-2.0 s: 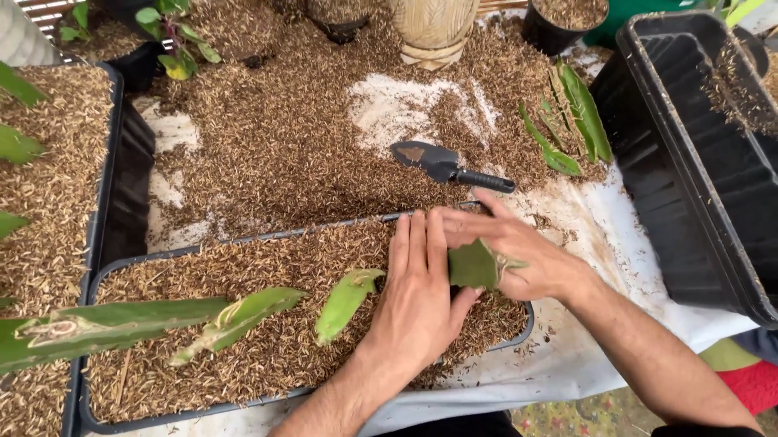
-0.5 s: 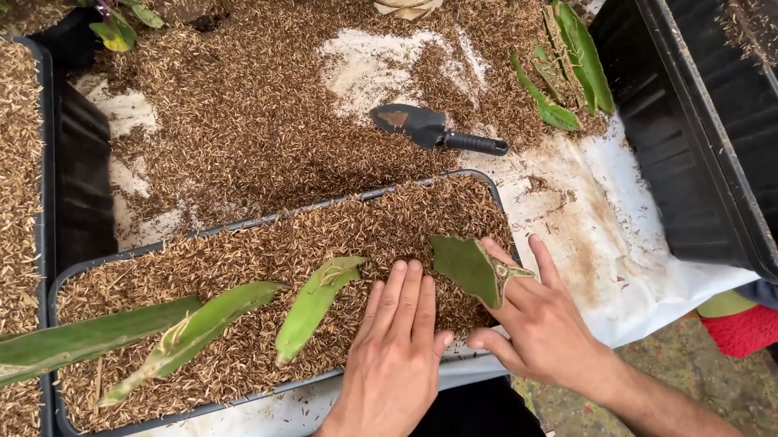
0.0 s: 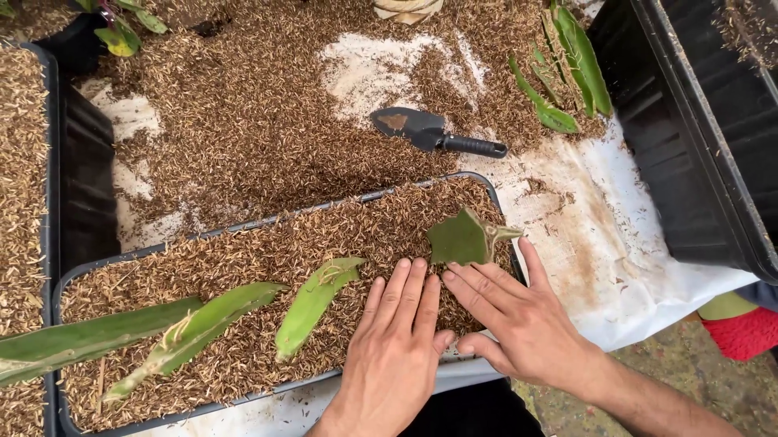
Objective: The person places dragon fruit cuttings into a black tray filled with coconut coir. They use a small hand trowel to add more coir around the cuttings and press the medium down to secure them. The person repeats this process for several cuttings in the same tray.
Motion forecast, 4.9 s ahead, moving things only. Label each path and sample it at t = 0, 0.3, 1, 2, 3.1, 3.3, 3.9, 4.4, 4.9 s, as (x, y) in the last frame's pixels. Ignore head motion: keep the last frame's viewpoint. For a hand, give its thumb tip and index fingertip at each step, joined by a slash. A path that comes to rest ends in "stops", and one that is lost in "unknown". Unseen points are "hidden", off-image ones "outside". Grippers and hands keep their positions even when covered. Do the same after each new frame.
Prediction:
left hand: (455, 334)/(434, 277) (449, 321)/(435, 270) (436, 304)/(415, 252) (463, 291)/(417, 237) (444, 330)/(431, 282) (447, 331)/(432, 281) (431, 347)/(412, 293) (433, 354)/(431, 299) (452, 351)/(430, 284)
right hand: (455, 349)/(448, 278) (448, 346)/(441, 285) (487, 303)/(468, 267) (451, 278)/(424, 230) (475, 332)/(468, 289) (455, 343)/(446, 291) (440, 372)/(421, 304) (463, 365)/(446, 295) (491, 332)/(471, 275)

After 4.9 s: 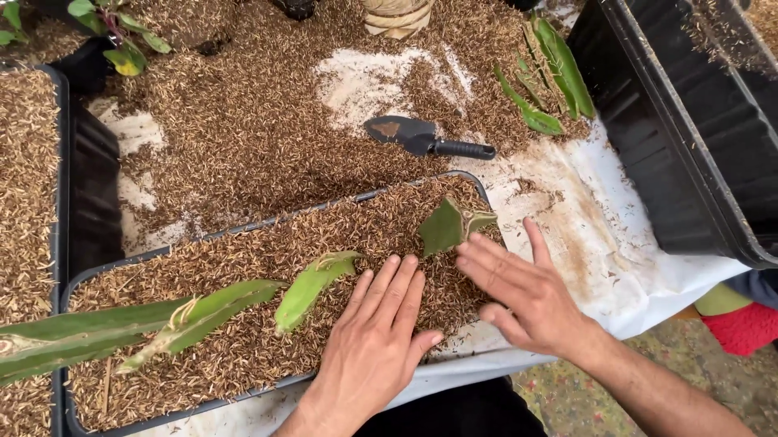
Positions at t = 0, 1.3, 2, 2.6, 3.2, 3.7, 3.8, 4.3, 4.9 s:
left hand: (444, 336)/(421, 272) (440, 304)/(425, 259) (432, 292)/(412, 248) (454, 286)/(408, 215) (441, 296)/(410, 230) (437, 304)/(410, 247) (440, 308)/(412, 249) (439, 301)/(415, 244) (443, 319)/(426, 270)
right hand: (480, 315)/(459, 262) (459, 238)/(442, 236) (451, 269)/(414, 214) (439, 271)/(402, 214) (458, 282)/(429, 251) (465, 292)/(464, 273) (469, 291)/(455, 267) (449, 300)/(433, 254) (445, 315)/(438, 271)

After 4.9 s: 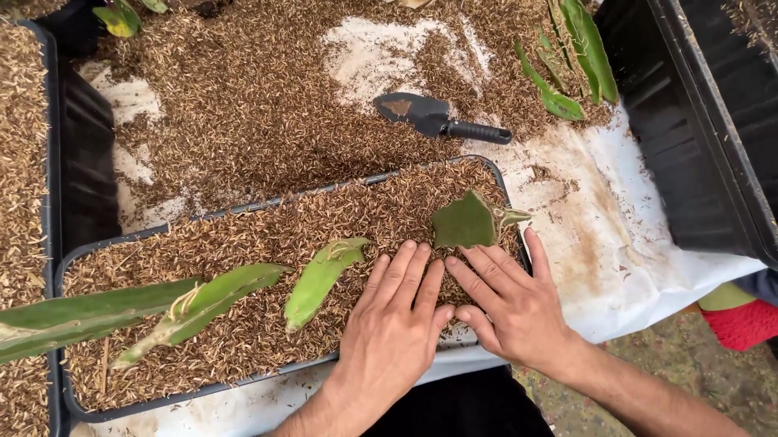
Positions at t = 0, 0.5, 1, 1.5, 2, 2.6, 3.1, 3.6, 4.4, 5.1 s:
black hand trowel: (436, 119) (436, 119) (436, 119) (436, 119) (436, 119) (436, 119) (436, 119) (436, 119) (432, 120) (359, 47)
black tray filled with coir and cuttings: (293, 288) (293, 288) (293, 288) (293, 288) (293, 288) (293, 288) (299, 289) (321, 279) (348, 270) (348, 270)
left hand: (455, 311)/(438, 260) (455, 309)/(433, 257) (462, 291)/(430, 230) (472, 289)/(427, 218) (465, 275)/(424, 206) (449, 290)/(426, 240) (382, 351)/(395, 327) (402, 338)/(409, 330) (404, 279)/(393, 256) (397, 268)/(380, 233)
right hand: (457, 308)/(450, 261) (447, 320)/(443, 267) (472, 284)/(462, 238) (472, 274)/(467, 253) (478, 259)/(429, 206) (480, 214)/(450, 191) (374, 187)/(357, 179) (394, 183)/(376, 180) (460, 132)/(459, 126) (385, 60)/(383, 56)

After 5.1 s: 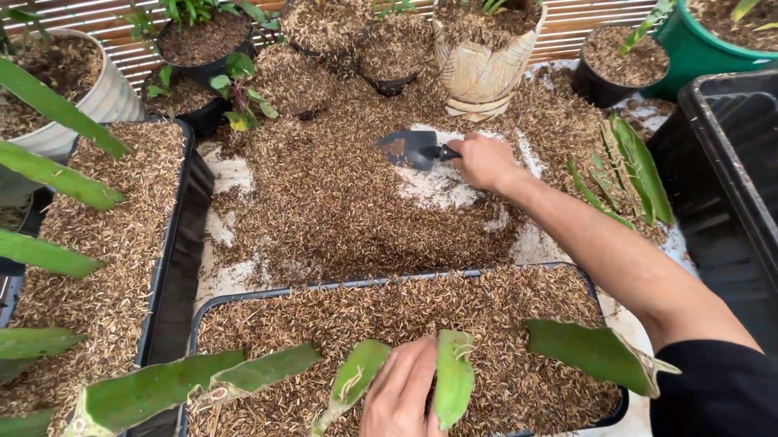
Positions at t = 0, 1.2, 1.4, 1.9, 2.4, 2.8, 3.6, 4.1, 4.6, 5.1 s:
black hand trowel: (428, 151) (452, 190) (472, 201) (500, 265) (506, 277) (497, 219) (444, 223) (472, 212) (511, 269) (494, 213)
left hand: (449, 376)/(436, 337) (449, 384)/(438, 336) (456, 382)/(436, 335) (447, 380)/(442, 347) (442, 382)/(436, 343) (437, 382)/(428, 330) (438, 384)/(429, 330) (436, 384)/(425, 325) stops
right hand: (450, 164)/(448, 160) (486, 200)/(468, 194) (510, 208)/(488, 202) (546, 263)/(510, 240) (552, 276)/(528, 243) (546, 227)/(531, 198) (478, 221)/(468, 221) (514, 214)/(499, 214) (557, 260)/(528, 237) (538, 222)/(522, 209)

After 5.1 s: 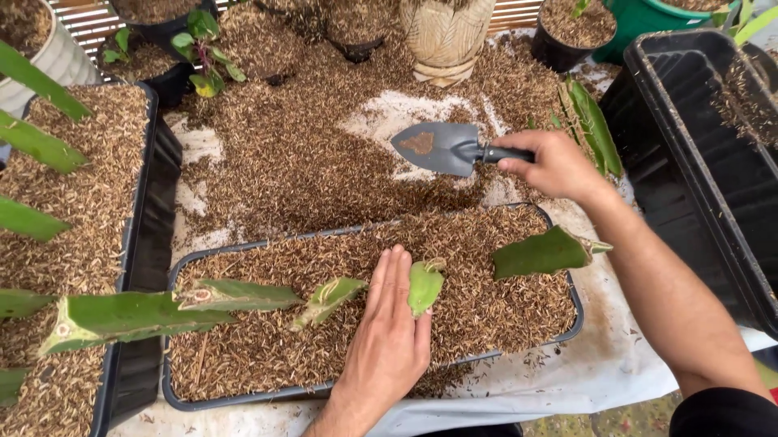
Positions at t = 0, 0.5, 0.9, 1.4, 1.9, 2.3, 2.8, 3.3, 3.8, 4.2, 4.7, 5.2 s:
black hand trowel: (459, 151) (448, 177) stops
left hand: (423, 312)/(401, 257) (424, 320)/(397, 255) (423, 315)/(394, 231) (421, 308)/(399, 217) (428, 325)/(394, 266) (442, 335)/(445, 307) (415, 322)/(382, 247) (422, 312)/(438, 282) (428, 322)/(405, 239) (415, 296)/(406, 239) (416, 313)/(408, 236) (416, 320)/(405, 236)
right hand: (501, 167)/(487, 157) (478, 189)/(471, 184) (582, 224)/(573, 213) (465, 217)/(437, 215) (462, 251)/(439, 241) (456, 242)/(439, 236) (437, 249)/(406, 242) (435, 256)/(409, 248) (439, 247)/(408, 235) (466, 232)/(434, 224) (467, 257)/(438, 244) (457, 266)/(435, 262)

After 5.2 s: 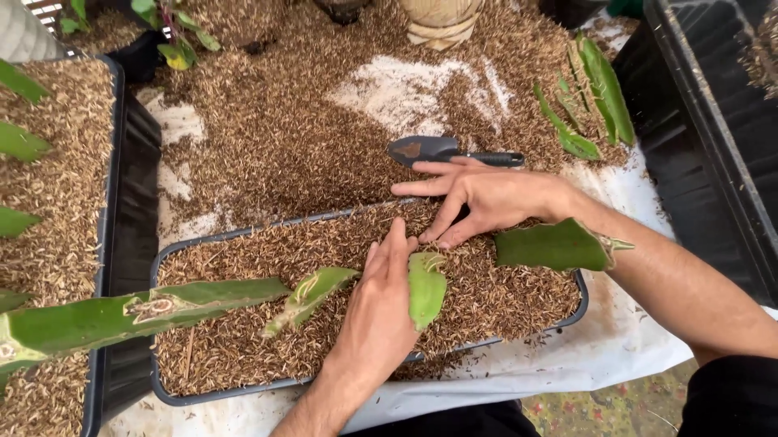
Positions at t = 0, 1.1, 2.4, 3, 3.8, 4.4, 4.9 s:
left hand: (409, 305)/(395, 219) (420, 312)/(410, 265) (416, 322)/(409, 268) (419, 313)/(420, 270) (421, 318)/(430, 281) (432, 317)/(431, 289) (428, 321)/(430, 305)
right hand: (451, 248)/(428, 245) (429, 364)/(462, 269) (432, 357)/(450, 275) (432, 358)/(440, 282) (428, 367)/(431, 298) (432, 329)/(456, 245) (422, 300)/(458, 228)

